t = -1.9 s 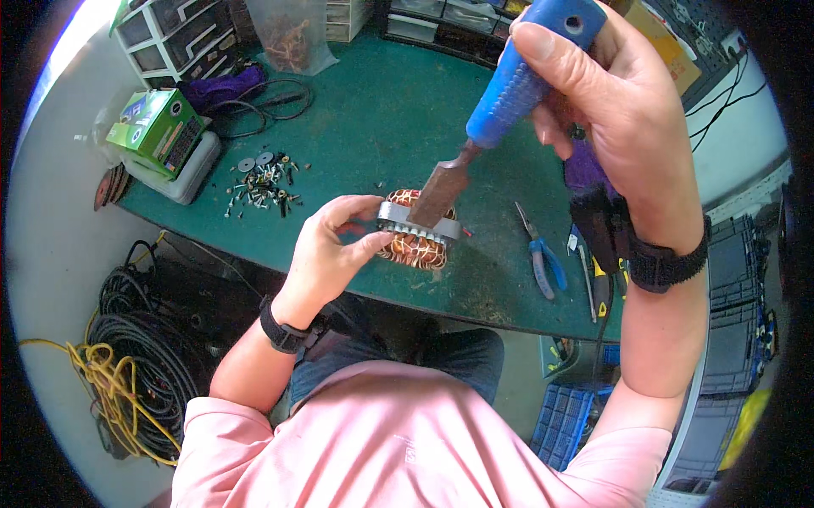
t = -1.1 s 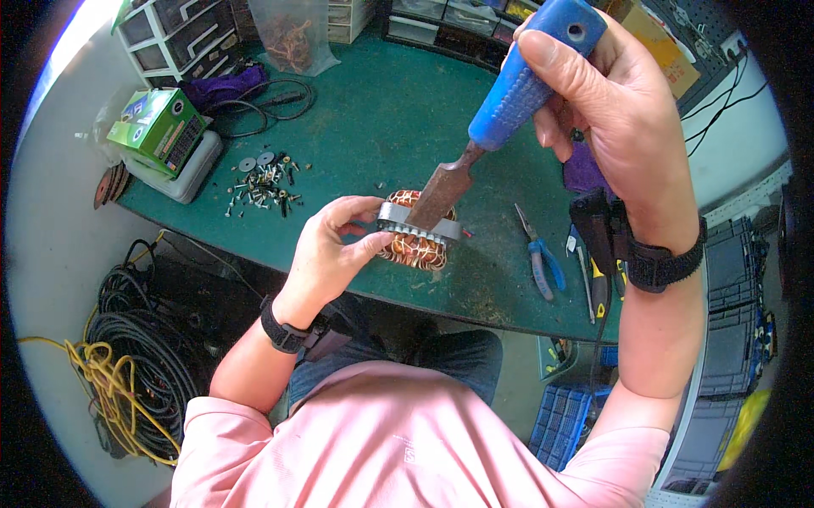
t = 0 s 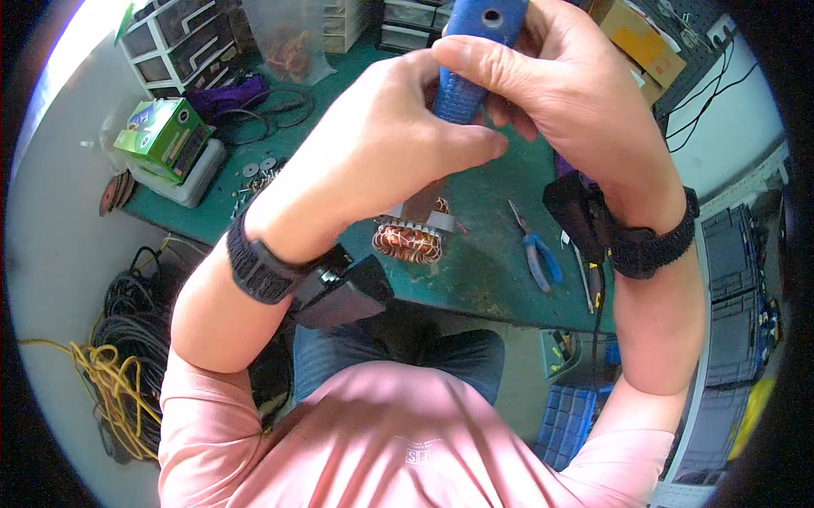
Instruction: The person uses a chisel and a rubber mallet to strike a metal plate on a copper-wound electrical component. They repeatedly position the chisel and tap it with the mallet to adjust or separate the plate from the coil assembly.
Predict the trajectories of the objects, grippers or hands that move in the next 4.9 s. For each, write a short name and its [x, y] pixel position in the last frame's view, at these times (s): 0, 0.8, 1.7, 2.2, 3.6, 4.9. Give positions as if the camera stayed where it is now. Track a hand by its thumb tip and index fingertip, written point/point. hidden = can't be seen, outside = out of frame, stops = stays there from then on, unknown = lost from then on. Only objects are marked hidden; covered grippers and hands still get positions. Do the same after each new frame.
blue-handled chisel: [457, 104] [429, 113] [440, 123] [417, 102] [451, 123] [443, 138]
black rubber mallet with wooden handle: hidden hidden [624, 232] [670, 220] [659, 127] [612, 85]
left hand: [487, 140]/[465, 110] [484, 104]/[463, 111] [488, 84]/[461, 95] [494, 138]/[453, 136] [510, 147]/[485, 147] [509, 161]/[487, 158]
right hand: [444, 36]/[457, 35] [572, 118]/[564, 101] [636, 288]/[640, 270] [674, 270]/[678, 261] [714, 248]/[701, 252] [750, 232]/[733, 242]

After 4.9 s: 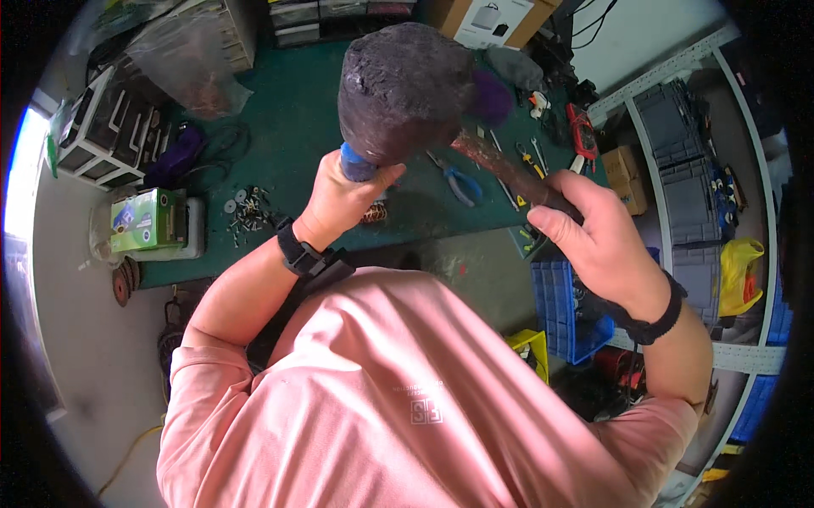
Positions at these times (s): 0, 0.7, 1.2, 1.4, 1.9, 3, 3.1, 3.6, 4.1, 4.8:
blue-handled chisel: [359, 169] [358, 167] [355, 171] [358, 170] [346, 150] [343, 164] [350, 171] [363, 175] [364, 172] [361, 168]
black rubber mallet with wooden handle: [445, 127] [475, 85] [470, 61] [444, 126] [495, 92] [498, 101] [493, 104] [438, 127] [458, 94] [457, 86]
left hand: [401, 169]/[388, 169] [397, 172]/[387, 175] [393, 173]/[385, 176] [395, 172]/[386, 176] [387, 152]/[375, 159] [384, 167]/[375, 171] [390, 172]/[378, 175] [403, 181]/[392, 182] stops
right hand: [533, 209]/[546, 199] [563, 195]/[570, 180] [572, 189]/[573, 175] [530, 219]/[542, 210] [569, 202]/[572, 189] [562, 203]/[570, 200] [559, 205]/[567, 202] [531, 220]/[542, 209] [552, 225]/[560, 204] [562, 215]/[572, 198]

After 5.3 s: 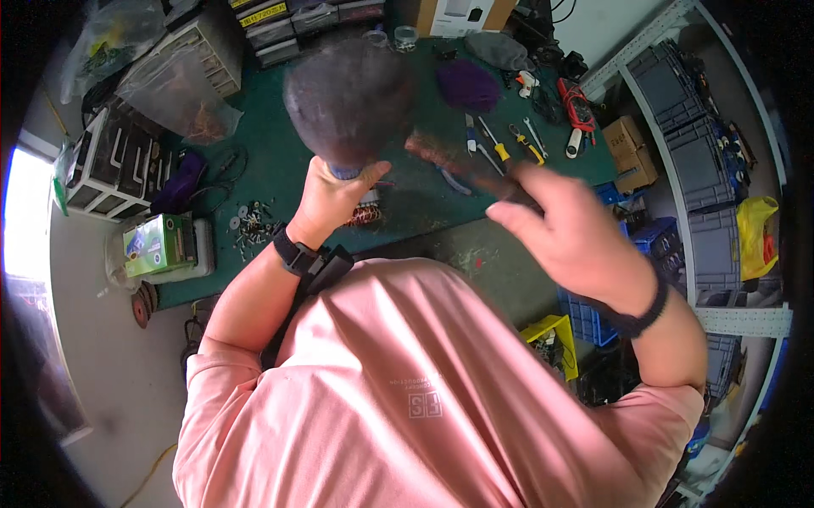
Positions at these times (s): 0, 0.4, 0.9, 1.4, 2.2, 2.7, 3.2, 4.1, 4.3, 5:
blue-handled chisel: [345, 171] [339, 168] [318, 161] [330, 166] [354, 178] [361, 175] [356, 165] [360, 157] [357, 159] [356, 149]
black rubber mallet with wooden handle: [401, 136] [409, 130] [472, 103] [481, 103] [398, 142] [399, 137] [414, 89] [426, 116] [422, 74] [447, 90]
left hand: [382, 167]/[371, 172] [381, 167]/[368, 170] [358, 152]/[349, 162] [372, 162]/[362, 169] [392, 169]/[382, 172] [397, 166]/[386, 171] [394, 165]/[383, 170] [400, 158]/[387, 164] [397, 159]/[384, 164] [394, 152]/[383, 156]
right hand: [501, 201]/[523, 192] [504, 204]/[525, 196] [529, 182]/[548, 187] [536, 183]/[554, 189] [501, 207]/[525, 196] [511, 206]/[534, 187] [534, 183]/[553, 166] [512, 194]/[533, 189] [516, 182]/[539, 178] [530, 184]/[551, 185]

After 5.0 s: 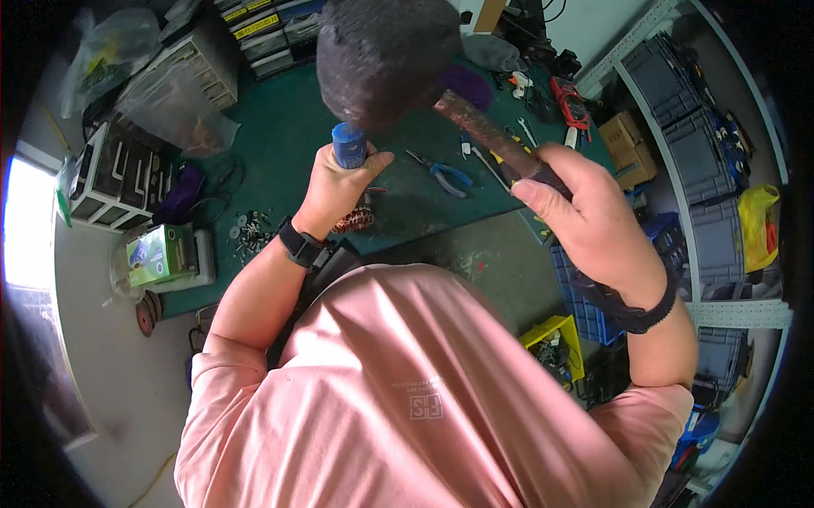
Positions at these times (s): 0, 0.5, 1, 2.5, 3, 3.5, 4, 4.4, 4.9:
blue-handled chisel: [350, 156] [288, 179] [288, 186] [299, 189] [307, 186] [304, 184] [312, 178] [308, 179] [317, 179]
black rubber mallet with wooden handle: [431, 95] [465, 78] [463, 80] [452, 93] [448, 99] [318, 132] [320, 130] [307, 76] [343, 126]
left hand: [387, 158]/[376, 162] [324, 166]/[317, 177] [325, 174]/[317, 183] [339, 179]/[329, 187] [343, 177]/[334, 182] [342, 170]/[333, 179] [347, 170]/[336, 176] stops
right hand: [515, 185]/[539, 186] [523, 166]/[535, 170] [520, 165]/[534, 172] [514, 173]/[533, 177] [514, 176]/[533, 177] [430, 171]/[458, 159] [439, 179]/[455, 148] [438, 156]/[462, 129] [451, 167]/[476, 148]

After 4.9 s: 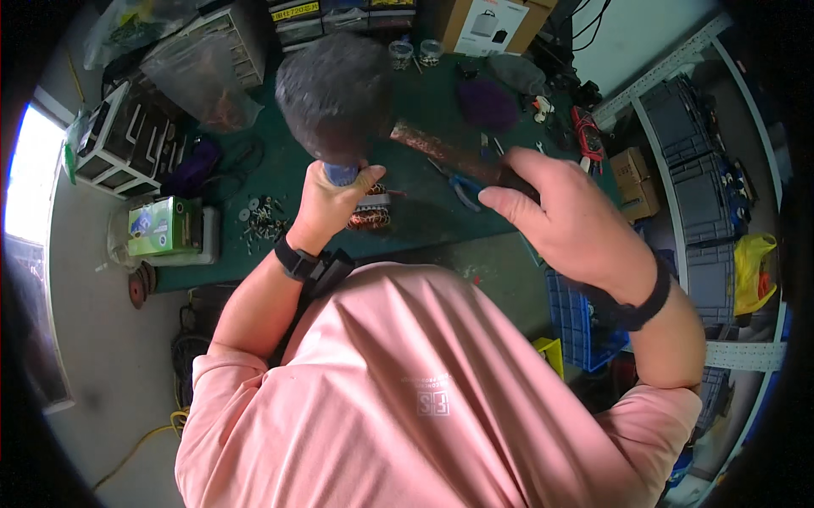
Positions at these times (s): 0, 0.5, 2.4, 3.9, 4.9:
blue-handled chisel: [341, 175] [337, 171] [222, 203] [411, 205] [421, 182]
black rubber mallet with wooden handle: [385, 127] [388, 97] [551, 151] [486, 108] [486, 108]
left hand: [374, 170]/[363, 177] [372, 168]/[361, 175] [256, 188]/[246, 200] [419, 210]/[423, 182] [355, 236]/[343, 188]
right hand: [493, 182]/[512, 167] [507, 181]/[520, 162] [570, 189]/[579, 188] [486, 209]/[462, 153] [465, 167]/[464, 153]

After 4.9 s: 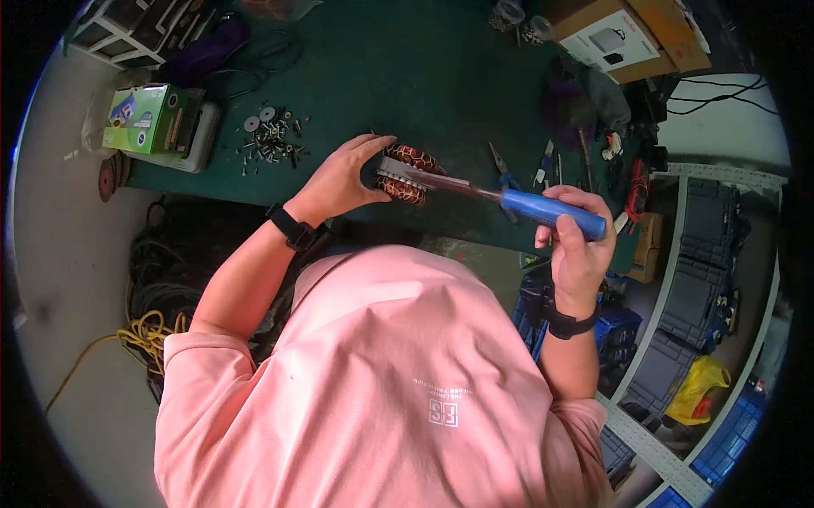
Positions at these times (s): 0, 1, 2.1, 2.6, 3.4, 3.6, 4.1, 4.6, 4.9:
blue-handled chisel: [502, 198] [495, 189] [452, 174] [439, 153] [441, 126] [425, 133] [396, 154] [419, 152] [429, 147]
black rubber mallet with wooden handle: [580, 131] [580, 131] [580, 131] [580, 131] [580, 131] [577, 131] [571, 133] [581, 120] [643, 114]
left hand: [382, 197]/[391, 138] [386, 197]/[387, 147] [390, 195]/[390, 147] [389, 193]/[386, 146] [462, 155]/[459, 137] [466, 151]/[450, 152] [441, 161]/[422, 169] [460, 164]/[441, 169] [464, 159]/[445, 166]
right hand: [561, 216]/[566, 196] [554, 198]/[556, 182] [478, 176]/[485, 148] [440, 145]/[453, 128] [424, 150]/[443, 112] [510, 148]/[527, 97] [579, 171]/[586, 163] [611, 167]/[617, 162] [657, 207]/[661, 189]

